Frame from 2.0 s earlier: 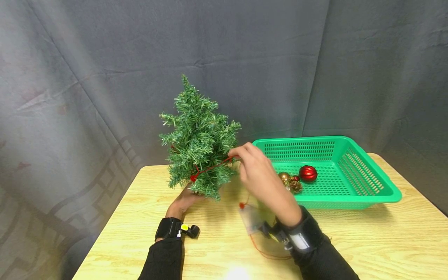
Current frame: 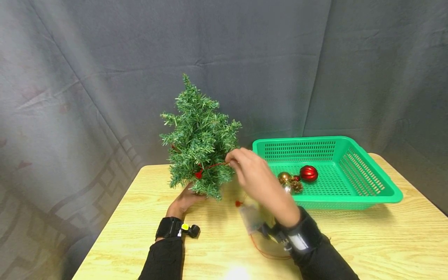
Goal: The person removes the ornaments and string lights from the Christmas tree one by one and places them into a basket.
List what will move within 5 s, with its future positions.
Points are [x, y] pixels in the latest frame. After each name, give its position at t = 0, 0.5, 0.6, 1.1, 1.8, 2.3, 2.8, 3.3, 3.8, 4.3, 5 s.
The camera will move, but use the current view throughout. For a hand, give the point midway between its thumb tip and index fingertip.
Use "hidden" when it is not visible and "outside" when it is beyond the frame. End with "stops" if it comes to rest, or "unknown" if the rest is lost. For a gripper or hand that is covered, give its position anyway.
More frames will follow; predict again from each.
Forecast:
left hand: [202, 188] [201, 190] [201, 190] [203, 191] [203, 191] [205, 191] [211, 189] [206, 196] [208, 195] [209, 195] [210, 199]

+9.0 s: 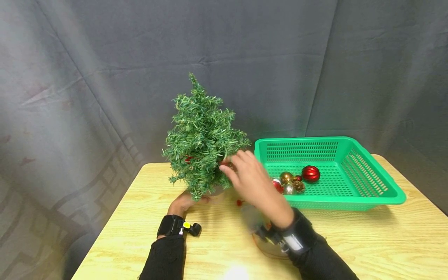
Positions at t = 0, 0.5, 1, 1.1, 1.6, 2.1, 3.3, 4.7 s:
right hand: [226, 167] [226, 168] [226, 167] [226, 168] [227, 168] [232, 169] [226, 164] [232, 161]

